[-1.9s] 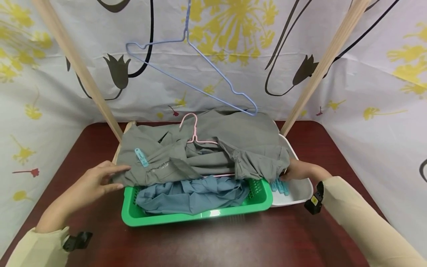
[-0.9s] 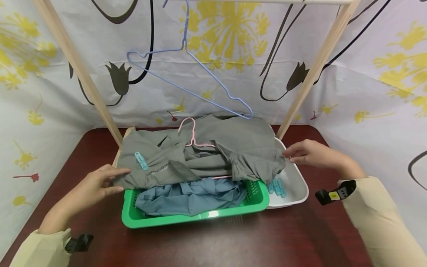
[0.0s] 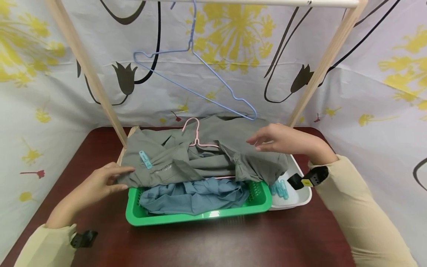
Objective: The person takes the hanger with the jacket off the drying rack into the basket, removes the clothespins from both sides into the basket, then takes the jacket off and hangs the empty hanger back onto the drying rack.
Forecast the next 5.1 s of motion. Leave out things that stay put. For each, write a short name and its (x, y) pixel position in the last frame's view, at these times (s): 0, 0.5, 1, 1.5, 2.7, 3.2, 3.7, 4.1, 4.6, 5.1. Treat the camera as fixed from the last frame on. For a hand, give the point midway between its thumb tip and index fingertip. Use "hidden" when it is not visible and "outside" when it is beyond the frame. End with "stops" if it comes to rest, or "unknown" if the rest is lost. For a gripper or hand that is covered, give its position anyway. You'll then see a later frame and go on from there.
teal clothespin: (145, 159) (145, 159) (145, 159) (145, 159) (146, 161) (147, 149) (165, 140) (191, 137) (226, 139) (257, 150)
right hand: (255, 147) (218, 148) (183, 154) (153, 152) (144, 156) (144, 144) (164, 133) (192, 129) (231, 133) (263, 144)

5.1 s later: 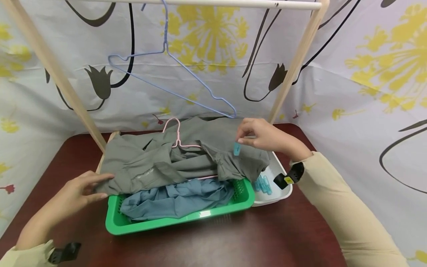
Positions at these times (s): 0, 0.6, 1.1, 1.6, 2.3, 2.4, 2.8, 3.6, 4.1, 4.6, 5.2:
teal clothespin: (237, 148) (273, 159) hidden hidden hidden hidden hidden hidden hidden hidden hidden
pink wire hanger: (182, 154) (182, 154) (182, 154) (182, 154) (182, 154) (182, 154) (182, 154) (182, 154) (180, 151) (179, 138) (182, 126)
grey jacket: (193, 154) (193, 154) (193, 154) (193, 154) (193, 154) (193, 154) (193, 154) (191, 154) (189, 153) (186, 147) (187, 141)
left hand: (114, 186) (114, 186) (113, 186) (113, 186) (114, 186) (114, 186) (114, 186) (114, 187) (113, 184) (112, 162) (106, 150)
right hand: (241, 142) (278, 153) (275, 171) (266, 170) (267, 170) (268, 170) (273, 167) (240, 160) (243, 156) (245, 140) (236, 116)

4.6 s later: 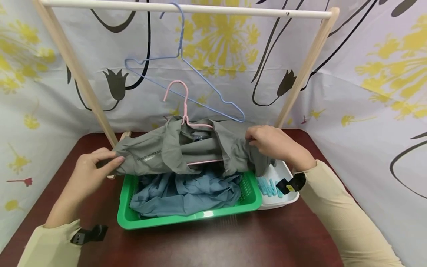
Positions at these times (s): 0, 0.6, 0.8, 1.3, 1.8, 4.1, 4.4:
pink wire hanger: (189, 138) (193, 126) (198, 127) (204, 127) (213, 131) hidden (182, 69)
grey jacket: (195, 147) (197, 140) (200, 141) (196, 139) (187, 141) (195, 156) (195, 156)
left hand: (126, 158) (121, 146) (126, 145) (113, 136) (98, 143) (112, 155) (93, 127)
right hand: (253, 142) (245, 117) (219, 93) (211, 83) (246, 96) unknown

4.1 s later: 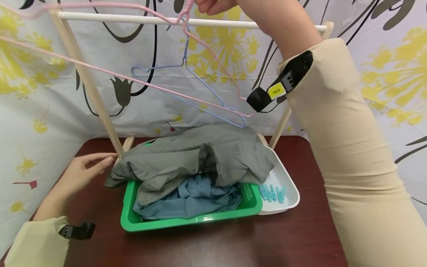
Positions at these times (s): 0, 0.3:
left hand: (118, 158) (102, 130)

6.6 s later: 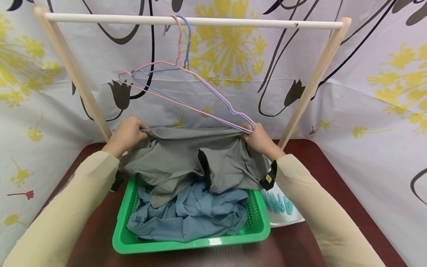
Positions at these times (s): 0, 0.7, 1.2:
left hand: (151, 132) (144, 132) (166, 120)
right hand: (244, 133) (243, 157) (208, 133)

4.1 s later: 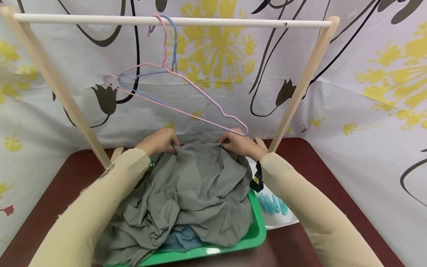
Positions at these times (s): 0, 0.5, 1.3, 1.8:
grey jacket: (185, 197) (181, 197) (189, 208) (191, 208)
left hand: (180, 148) (155, 156) (171, 235) (176, 238)
right hand: (224, 144) (225, 150) (208, 227) (212, 231)

